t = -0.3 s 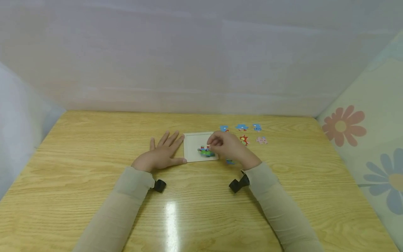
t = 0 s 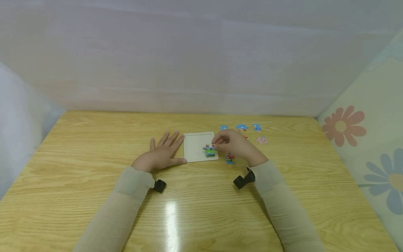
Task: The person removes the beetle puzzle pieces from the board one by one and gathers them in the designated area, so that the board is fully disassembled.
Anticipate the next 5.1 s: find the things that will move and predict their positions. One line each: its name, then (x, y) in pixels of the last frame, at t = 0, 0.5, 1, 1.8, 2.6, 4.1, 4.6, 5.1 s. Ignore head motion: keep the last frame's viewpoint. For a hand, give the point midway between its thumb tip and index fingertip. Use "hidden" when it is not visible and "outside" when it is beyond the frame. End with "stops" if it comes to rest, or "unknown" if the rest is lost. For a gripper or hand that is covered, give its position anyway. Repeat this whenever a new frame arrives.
green and blue edge puzzle piece with dark beetle legs: (210, 149) (222, 148) (238, 150) (249, 157) stops
right hand: (208, 146) (220, 144) (238, 147) (248, 153) (244, 150) (209, 150) (206, 153) (207, 153)

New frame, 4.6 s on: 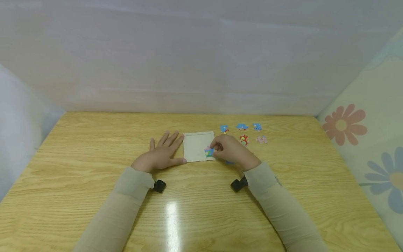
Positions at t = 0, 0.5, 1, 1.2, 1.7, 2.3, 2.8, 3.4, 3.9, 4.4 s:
pink, blue and green corner puzzle piece: (209, 152) (209, 152) (210, 152) (210, 152) (210, 150) (219, 149) (232, 148) (250, 149) (261, 151) (267, 153)
right hand: (206, 152) (207, 153) (207, 152) (207, 151) (207, 146) (216, 143) (230, 144) (249, 146) (258, 148) (264, 149)

